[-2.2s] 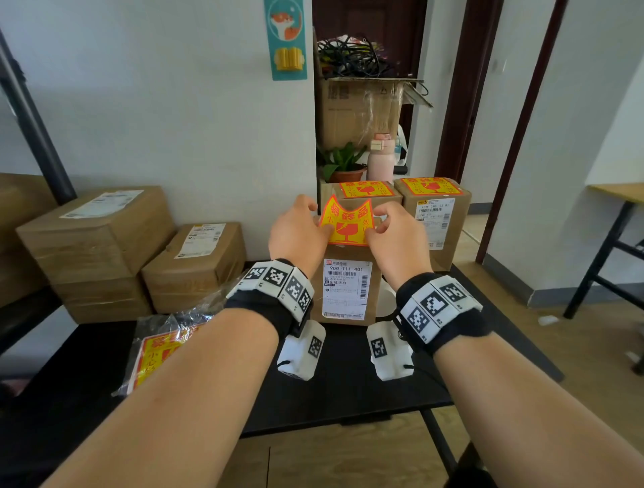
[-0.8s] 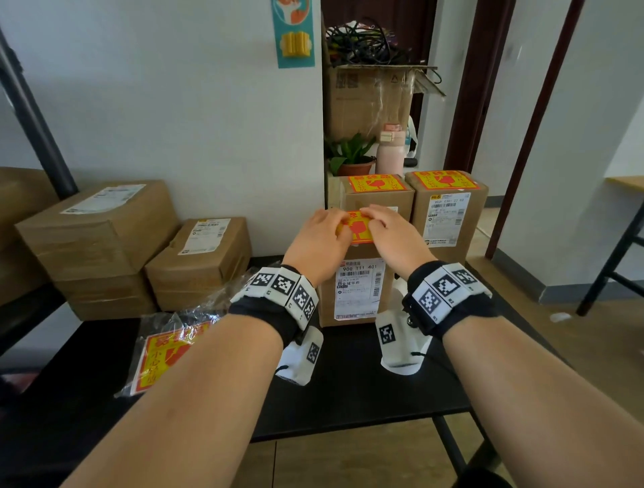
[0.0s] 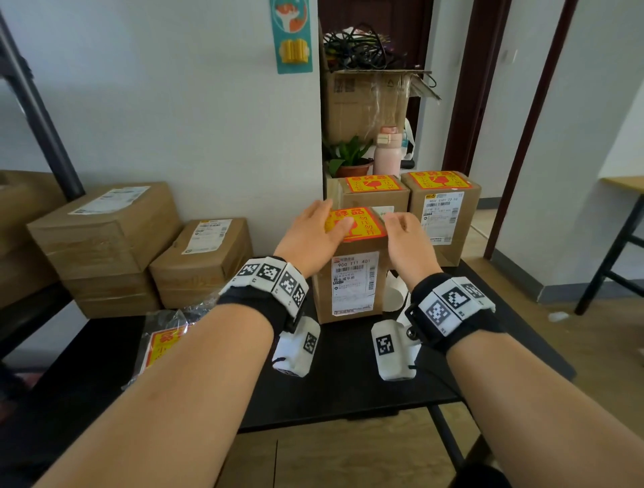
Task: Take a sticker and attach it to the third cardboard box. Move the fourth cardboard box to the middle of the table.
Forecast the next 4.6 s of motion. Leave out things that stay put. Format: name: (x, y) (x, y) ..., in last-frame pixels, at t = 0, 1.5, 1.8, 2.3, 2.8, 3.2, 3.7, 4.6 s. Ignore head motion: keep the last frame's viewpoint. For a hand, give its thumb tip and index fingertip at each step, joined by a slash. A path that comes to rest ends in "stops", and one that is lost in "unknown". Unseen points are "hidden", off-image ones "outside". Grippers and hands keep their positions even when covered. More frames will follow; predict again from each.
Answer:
small cardboard box with red-marked label: (352, 269) (307, 229) stops
cardboard box with torn label scraps: (202, 261) (202, 261) (202, 261) (202, 261) (202, 261) (153, 258) (160, 236) (338, 198)
yellow and red fragile sticker: (355, 223) (304, 195) stops
left hand: (350, 216)/(333, 203) (282, 212)/(283, 212) (288, 207)/(295, 207) (221, 213)/(227, 216) (186, 265)/(183, 265) (176, 260)/(181, 265) (173, 252)/(166, 236) (314, 220)/(297, 212)
right hand: (389, 209)/(384, 215) (334, 199)/(328, 207) (341, 203)/(331, 200) (300, 192)/(292, 189) (223, 247)/(229, 253) (228, 256)/(226, 268) (234, 246)/(233, 252) (362, 220)/(375, 208)

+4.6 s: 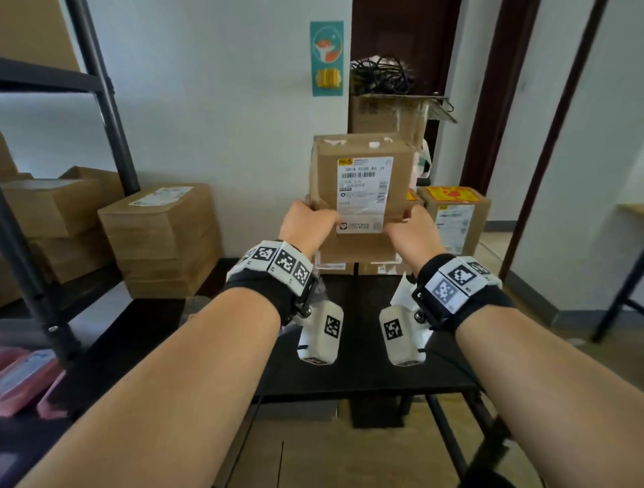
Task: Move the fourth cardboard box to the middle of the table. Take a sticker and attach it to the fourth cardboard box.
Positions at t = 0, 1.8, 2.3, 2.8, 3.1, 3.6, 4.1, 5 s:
cardboard box with torn label scraps: (362, 196) (378, 257) stops
yellow and red fragile sticker: hidden hidden (220, 330) (220, 330) (226, 329) (235, 303) (286, 251) (351, 280)
clear plastic bag of stickers: (199, 308) (272, 305) (234, 314) (222, 323) (225, 324) (228, 316) (247, 302) (247, 335)
left hand: (339, 218)/(324, 212) (246, 274)/(253, 282) (196, 318)/(197, 323) (190, 328)/(188, 332) (190, 330)/(189, 334) (197, 330)/(192, 326) (214, 301)/(205, 296) (318, 270)/(320, 269)
right hand: (380, 221)/(391, 213) (320, 266)/(312, 263) (276, 301)/(274, 302) (217, 352)/(227, 344) (241, 320)/(242, 326) (256, 292)/(258, 293) (304, 241)/(300, 249) (379, 261)/(379, 244)

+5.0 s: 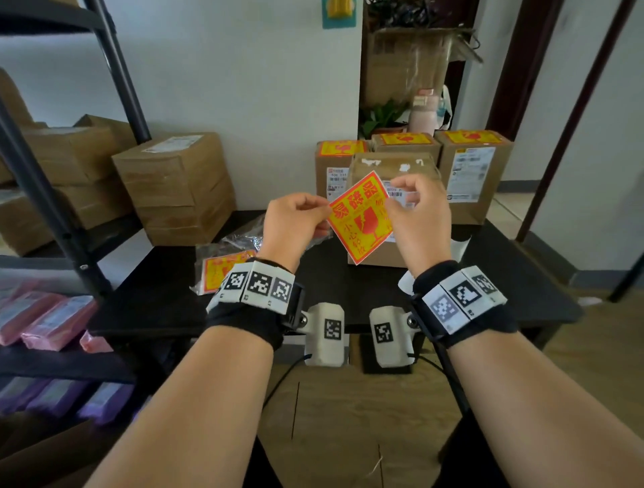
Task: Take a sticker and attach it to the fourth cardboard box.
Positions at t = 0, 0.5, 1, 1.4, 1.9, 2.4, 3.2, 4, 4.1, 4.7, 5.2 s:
yellow and red fragile sticker: (361, 216) (369, 229) (367, 237) (357, 236) (357, 237) (364, 234) (363, 240) (385, 226) (391, 216) (424, 185) (397, 203)
white sticker backing sheet: hidden hidden hidden hidden hidden hidden hidden (362, 224) (359, 217) (333, 253) (356, 287)
left hand: (328, 206)/(331, 206) (355, 232)/(362, 222) (365, 236)/(367, 235) (361, 238)/(368, 242) (365, 237)/(372, 241) (373, 239)/(380, 243) (372, 236)/(377, 243) (355, 223)/(355, 222) (341, 217)/(341, 215) (296, 233)/(311, 227) (330, 278)/(342, 263)
right hand: (390, 197)/(391, 180) (367, 233)/(365, 230) (374, 239)/(368, 235) (369, 244)/(365, 240) (376, 246)/(370, 239) (385, 246)/(377, 239) (382, 239)/(374, 239) (410, 224)/(399, 226) (422, 220)/(411, 218) (474, 201)/(467, 192) (449, 210)/(441, 204)

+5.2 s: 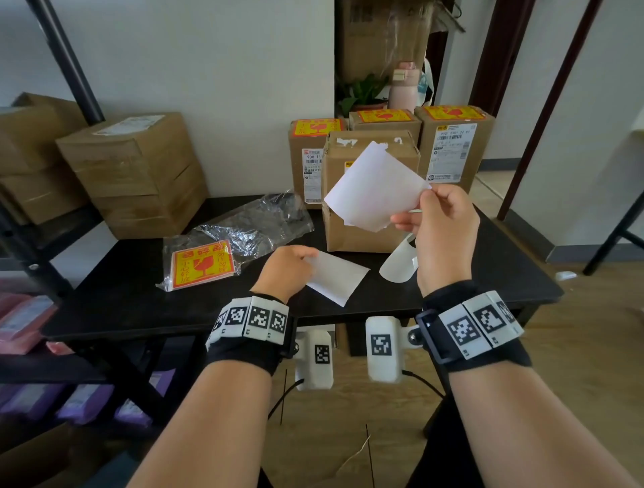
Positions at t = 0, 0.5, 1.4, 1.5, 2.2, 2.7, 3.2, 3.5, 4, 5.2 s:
yellow and red fragile sticker: (374, 187) (358, 183) (334, 222) (337, 231) (352, 184) (370, 133) (381, 103) (374, 112) (372, 128) (374, 140)
left hand: (308, 269)/(320, 252) (341, 203)/(345, 202) (309, 206)/(306, 208) (317, 203)/(316, 204) (334, 168)/(306, 139) (334, 151)/(329, 145) (352, 117)/(343, 118) (351, 122)/(340, 122) (352, 133)/(341, 126) (354, 141)/(347, 121)
right hand: (430, 193)/(422, 187) (405, 191)/(396, 187) (383, 195)/(375, 186) (369, 198)/(367, 186) (382, 174)/(375, 176) (399, 138)/(396, 132) (407, 120)/(410, 101) (407, 121)/(430, 80) (402, 134)/(418, 98) (398, 142)/(395, 123)

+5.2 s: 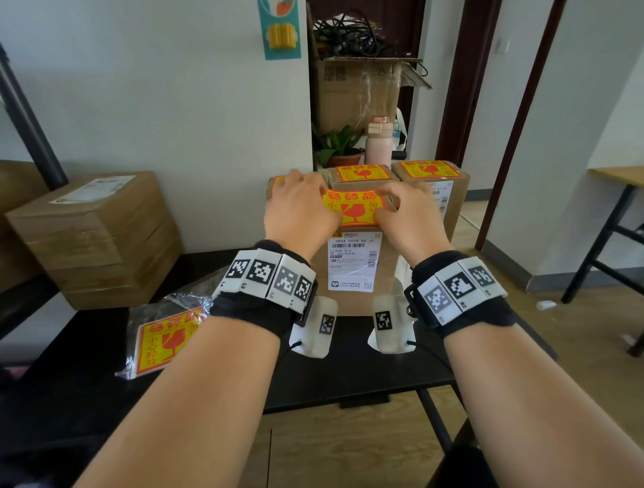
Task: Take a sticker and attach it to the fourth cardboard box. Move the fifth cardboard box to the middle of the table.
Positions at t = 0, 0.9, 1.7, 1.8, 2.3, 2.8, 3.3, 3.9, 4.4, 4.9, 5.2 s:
cardboard box with torn label scraps: (354, 254) (354, 254) (354, 254) (352, 255) (347, 244) (244, 153) (172, 175) (220, 216) (227, 215) stops
yellow and red fragile sticker: (354, 207) (355, 211) (354, 210) (355, 209) (347, 194) (255, 90) (175, 127) (221, 181) (230, 181) stops
left hand: (334, 210)/(326, 189) (339, 208)/(340, 197) (339, 208)/(333, 194) (340, 208)/(333, 192) (316, 185)/(305, 213) (196, 83)/(213, 88) (130, 127)/(152, 146) (203, 195)/(205, 187) (221, 198)/(214, 177) (137, 165)/(147, 144) (32, 190)/(25, 175)
right hand: (379, 209)/(374, 190) (374, 203)/(358, 195) (375, 201)/(367, 188) (379, 194)/(379, 181) (382, 184)/(379, 200) (299, 92)/(294, 130) (207, 127)/(214, 157) (249, 188)/(254, 189) (281, 205)/(276, 188) (232, 158)/(229, 143) (145, 181)/(158, 184)

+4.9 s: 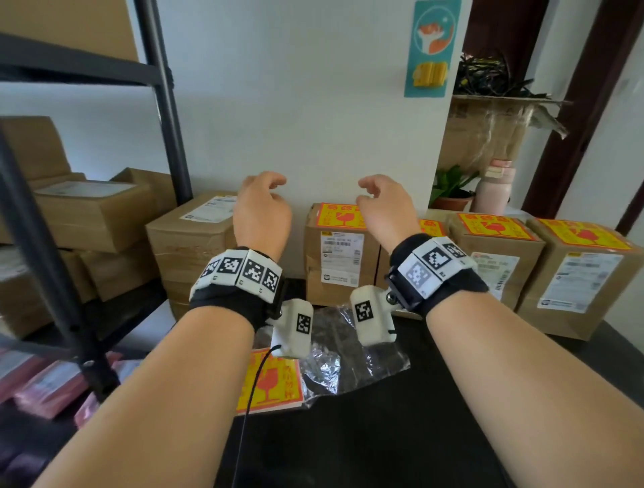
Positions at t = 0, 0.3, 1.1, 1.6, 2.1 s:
taped cardboard box with shipping label: (193, 234) (193, 234) (212, 201) (384, 165) (479, 286)
left hand: (272, 196)/(283, 175) (178, 209)/(173, 192) (178, 209)/(157, 205) (334, 209)/(323, 189) (441, 309)/(432, 292)
right hand: (363, 197)/(359, 180) (276, 212)/(282, 214) (243, 206)/(253, 225) (404, 230)/(406, 203) (499, 336)/(518, 311)

